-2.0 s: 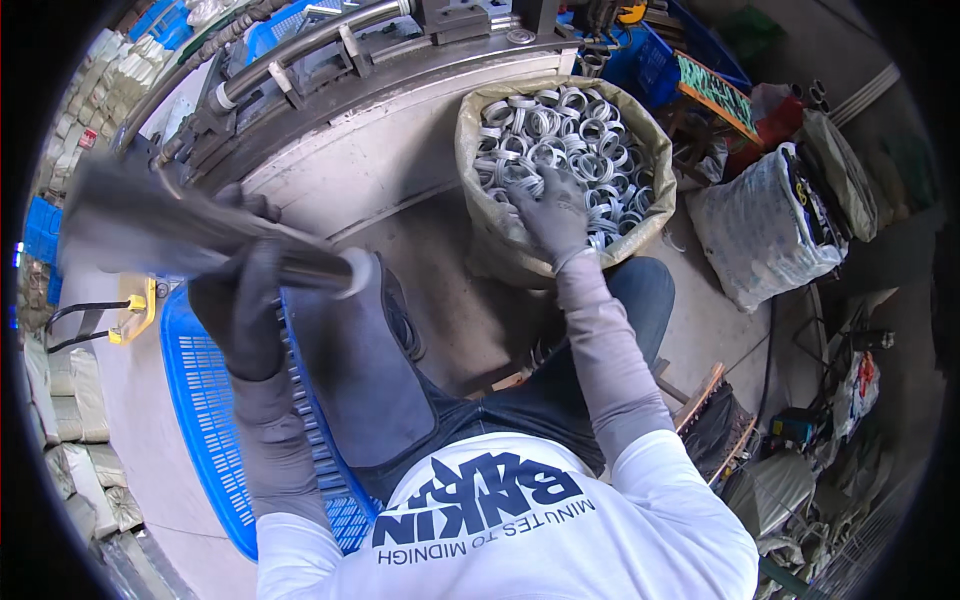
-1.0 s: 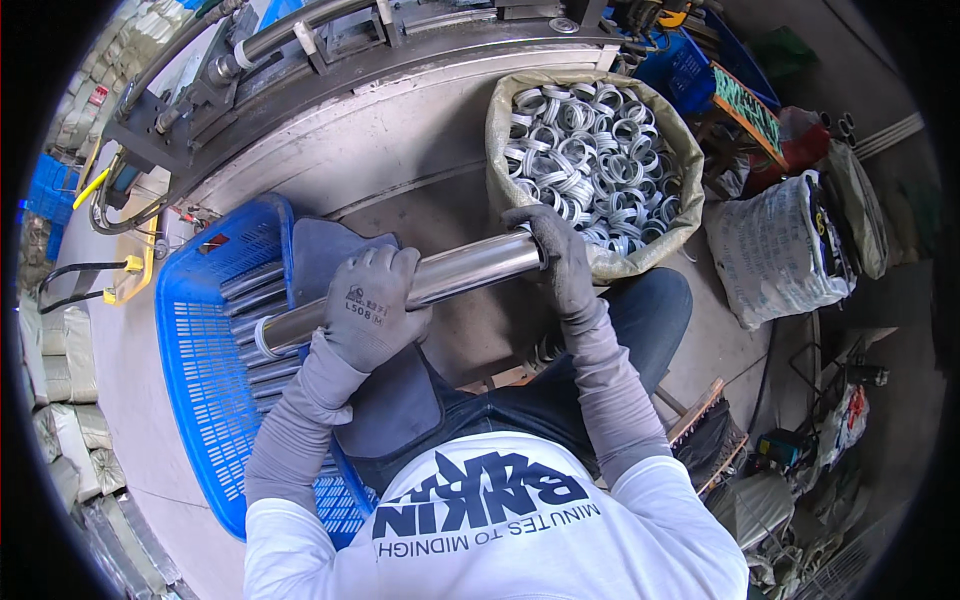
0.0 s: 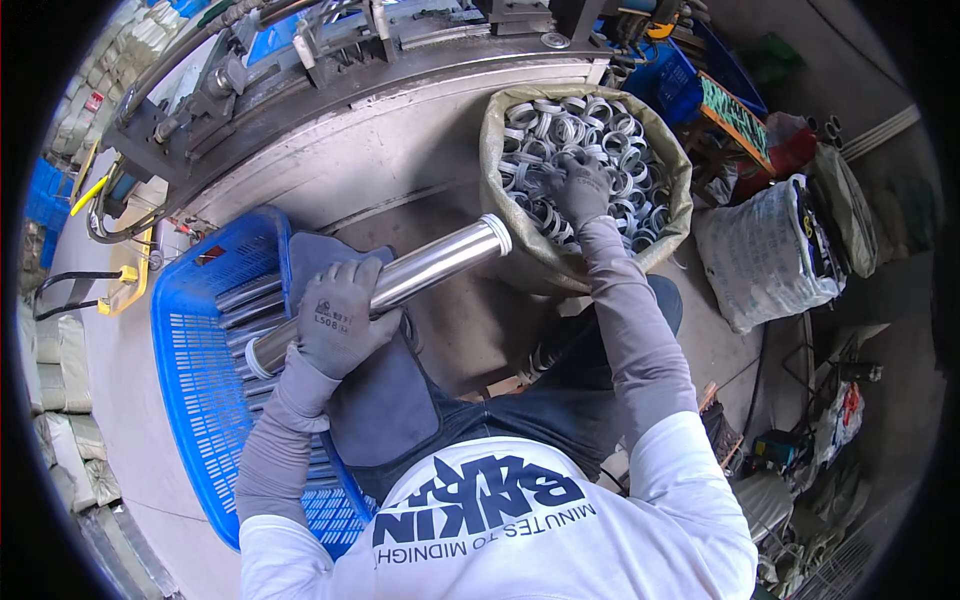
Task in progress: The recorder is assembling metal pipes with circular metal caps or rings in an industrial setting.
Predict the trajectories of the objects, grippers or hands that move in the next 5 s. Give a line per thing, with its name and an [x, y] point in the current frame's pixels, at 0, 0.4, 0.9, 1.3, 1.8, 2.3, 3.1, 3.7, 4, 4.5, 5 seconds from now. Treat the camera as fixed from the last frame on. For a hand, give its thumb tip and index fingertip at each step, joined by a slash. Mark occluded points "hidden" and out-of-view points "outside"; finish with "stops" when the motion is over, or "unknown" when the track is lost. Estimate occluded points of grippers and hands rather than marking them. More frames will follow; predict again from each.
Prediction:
shiny steel pipe: [378, 294] [379, 284] [340, 10] [319, 24] stops
shiny steel pipe: hidden hidden hidden hidden hidden [293, 351] [285, 297] [363, 304] [354, 307] [350, 270] [393, 279]
silver threaded ring: [497, 234] [492, 233] outside outside stops
silver threaded ring: hidden [565, 205] [560, 199] [562, 201] [604, 195] [583, 214] [514, 254] [483, 277] [462, 279] [512, 253] [269, 343]
left hand: [390, 314]/[376, 267] [378, 317]/[366, 265] [343, 36]/outside [335, 32]/[336, 1] [281, 347]/[275, 338] [287, 367]/[286, 360] [316, 311]/[297, 263] [446, 305]/[435, 272] [436, 309]/[429, 269] [337, 300]/[328, 267] [407, 290]/[399, 247]
right hand: [550, 167]/[568, 162] [554, 202]/[560, 191] [569, 197]/[561, 180] [576, 185]/[560, 181] [608, 197]/[600, 177] [578, 184]/[543, 192] [520, 225]/[494, 228] [475, 264]/[463, 254] [469, 246]/[453, 254] [482, 249]/[486, 223] [532, 211]/[543, 214]

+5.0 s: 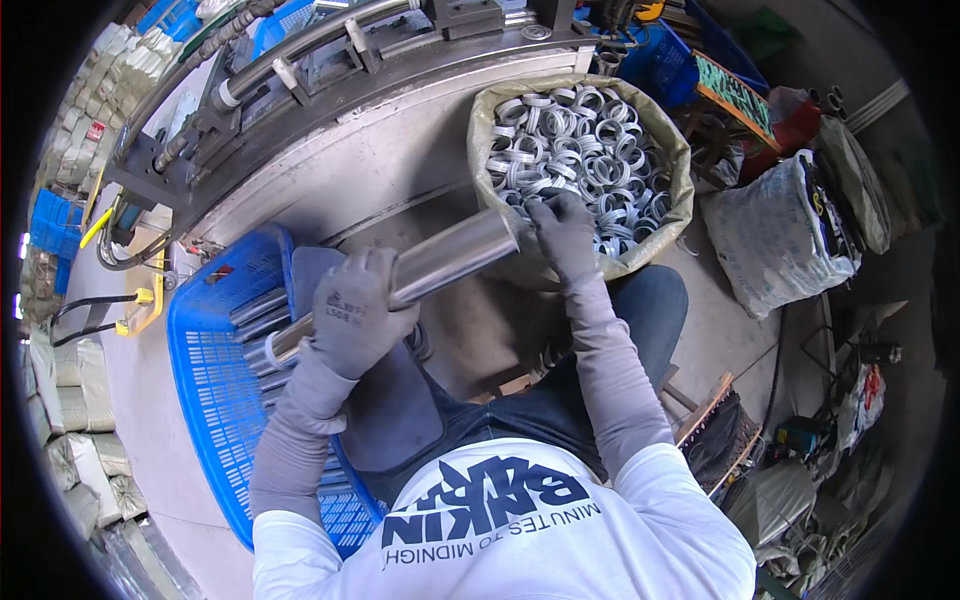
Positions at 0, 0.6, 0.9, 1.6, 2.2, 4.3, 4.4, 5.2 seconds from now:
shiny steel pipe: [390, 285] [387, 296] [379, 300] [365, 298] [377, 294] hidden hidden [309, 38]
shiny steel pipe: hidden hidden hidden hidden hidden [284, 327] [275, 308] [365, 326]
silver threaded ring: [273, 351] [269, 344] [268, 348] [259, 370] [261, 370] hidden hidden [228, 93]
silver threaded ring: [549, 196] [509, 253] [501, 255] [480, 230] [482, 235] hidden hidden hidden
silver threaded ring: hidden hidden hidden hidden [565, 189] [512, 230] [508, 236] [481, 291]
left hand: [405, 294]/[393, 253] [417, 311]/[409, 269] [421, 311]/[410, 277] [391, 320]/[372, 270] [384, 315]/[369, 267] [298, 327]/[279, 311] [294, 311]/[273, 286] [427, 324]/[421, 298]
right hand: [533, 209]/[545, 210] [516, 225]/[491, 230] [503, 225]/[490, 230] [561, 206]/[567, 199] [566, 209]/[577, 171] [531, 191]/[491, 204] [524, 199]/[485, 212] [482, 268]/[464, 270]

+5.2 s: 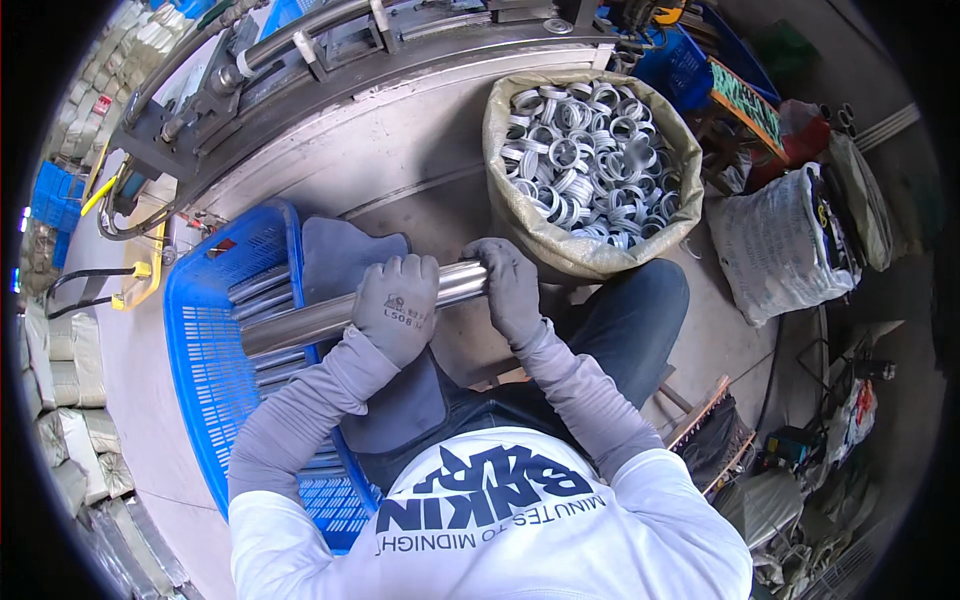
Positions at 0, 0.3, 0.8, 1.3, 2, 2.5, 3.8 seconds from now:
shiny steel pipe: [367, 306] [365, 306] [246, 235] [398, 270] [400, 279] [391, 276] [393, 261]
silver threaded ring: [487, 276] [486, 278] [438, 237] [271, 336] [275, 330] [267, 342] [269, 336]
silver threaded ring: hidden hidden hidden [531, 160] [527, 237] [508, 218] [508, 200]
left hand: [431, 307]/[426, 280] [434, 308]/[435, 268] [278, 225]/[252, 172] [404, 295]/[394, 253] [411, 302]/[406, 261] [399, 306]/[385, 259] [388, 284]/[378, 236]
right hand: [490, 253]/[471, 254] [485, 251]/[467, 254] [467, 200]/[468, 170] [531, 166]/[532, 142] [534, 212]/[510, 211] [542, 139]/[551, 124] [638, 184]/[601, 160]

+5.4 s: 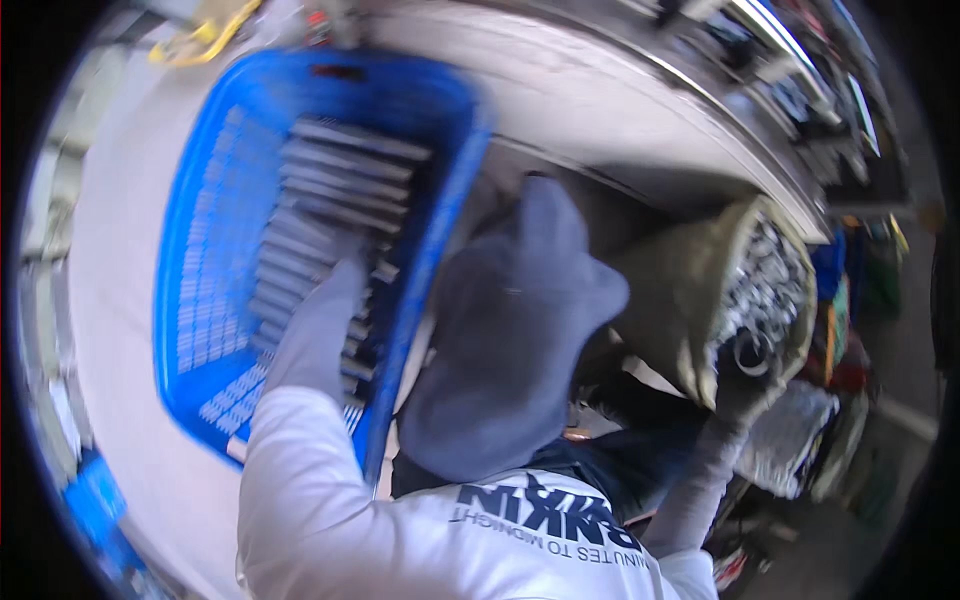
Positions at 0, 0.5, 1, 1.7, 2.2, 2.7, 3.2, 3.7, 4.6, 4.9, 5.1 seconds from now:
shiny steel pipe: [327, 240] [506, 264] [643, 372] [693, 308] [653, 362] [660, 366] [659, 371] [675, 385] [624, 364] [623, 367] [742, 144]
silver threaded ring: [753, 354] [738, 387] [734, 418] [754, 406] [541, 409] [544, 398] [549, 390] [552, 381] [463, 349] [469, 330] [829, 155]
silver threaded ring: hidden hidden hidden hidden [722, 268] [723, 364] [716, 352] [711, 364] [701, 375] [698, 391] [822, 241]
silver threaded ring: hidden hidden hidden hidden hidden hidden hidden hidden hidden [766, 318] [756, 360]
left hand: [392, 235]/[393, 229] [505, 271]/[523, 222] [619, 366]/[660, 331] [645, 300]/[653, 223] [619, 353]/[656, 308] [613, 357]/[652, 313] [614, 365]/[653, 325] [616, 363]/[653, 321] [579, 367]/[624, 321] [578, 360]/[631, 314] [719, 160]/[776, 135]
right hand: [754, 357]/[780, 340] [725, 343]/[700, 323] [704, 364]/[687, 341] [726, 338]/[726, 305] [722, 293]/[726, 284] [738, 394]/[747, 340] [729, 377]/[736, 340] [735, 371]/[733, 339] [727, 256]/[734, 240] [775, 313]/[769, 300] [784, 358]/[767, 337]

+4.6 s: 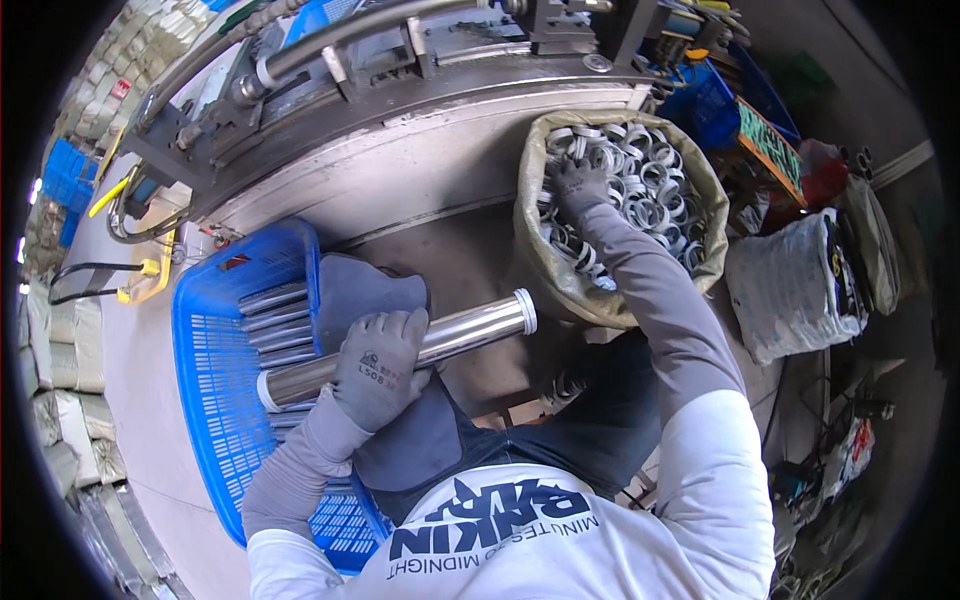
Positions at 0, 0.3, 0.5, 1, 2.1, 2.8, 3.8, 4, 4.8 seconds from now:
shiny steel pipe: [398, 351] [379, 353] [346, 150] [353, 33] [336, 45] stops
shiny steel pipe: hidden hidden hidden hidden hidden [289, 367] [387, 355] stops
silver threaded ring: [266, 391] [245, 377] [203, 214] [246, 83] hidden hidden [260, 86] stops
silver threaded ring: [525, 310] [512, 328] [502, 110] [471, 9] [481, 4] hidden hidden hidden hidden
silver threaded ring: hidden [594, 207] [613, 248] [609, 246] [618, 233] [540, 272] [513, 317] [505, 318] [481, 329]
left hand: [419, 373]/[417, 319] [394, 368]/[405, 311] [366, 166]/[377, 107] [373, 33]/[383, 6] [336, 351]/[334, 338] [320, 342]/[312, 329] [448, 359]/[440, 308] [449, 359]/[441, 307] [418, 371]/[412, 316]
right hand: [560, 188]/[558, 170] [591, 196]/[586, 190] [640, 222]/[606, 221] [590, 257]/[607, 216] [620, 222]/[610, 197] [556, 247]/[522, 242] [510, 302]/[492, 289] [507, 291]/[491, 287] [485, 389]/[479, 289]

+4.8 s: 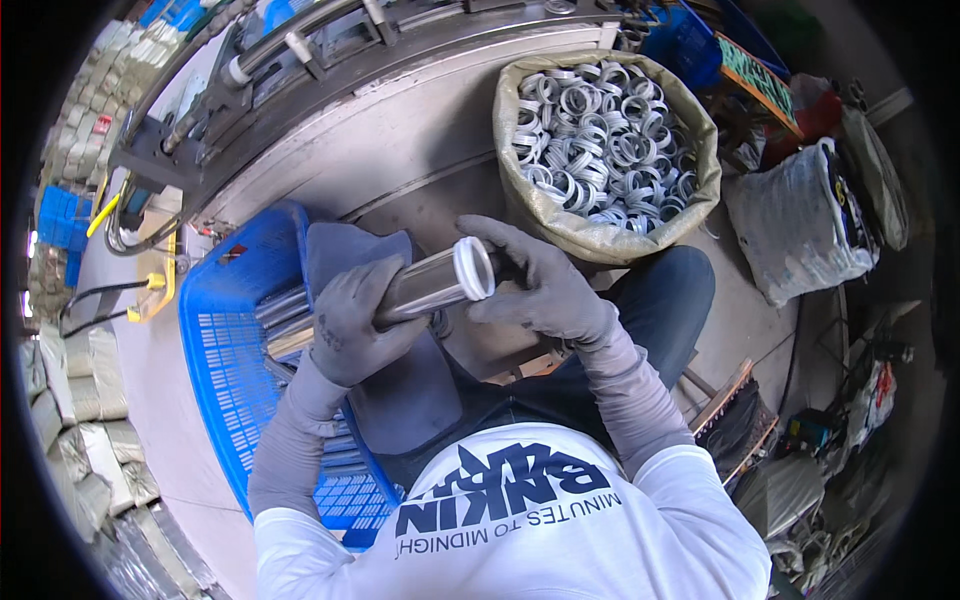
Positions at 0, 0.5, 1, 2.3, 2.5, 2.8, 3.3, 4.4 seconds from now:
shiny steel pipe: [382, 304] [385, 298] [354, 230] [403, 282] [404, 289] [401, 294] [389, 302] outside
silver threaded ring: [474, 268] [469, 267] [537, 235] [283, 354] [281, 352] [281, 353] [270, 376] [229, 63]
silver threaded ring: hidden hidden hidden [528, 219] [529, 230] [527, 237] [503, 238] outside
left hand: [414, 319]/[401, 260] [414, 322]/[404, 264] [275, 255]/[298, 200] [423, 297]/[414, 239] [427, 301]/[419, 245] [432, 307]/[424, 248] [401, 329]/[394, 270] [341, 7]/outside
right hand: [477, 326]/[467, 226] [467, 320]/[458, 232] [523, 222]/[504, 194] [533, 227]/[518, 189] [525, 227]/[504, 200] [511, 214]/[497, 211] [593, 152]/[599, 141] [618, 163]/[625, 171]

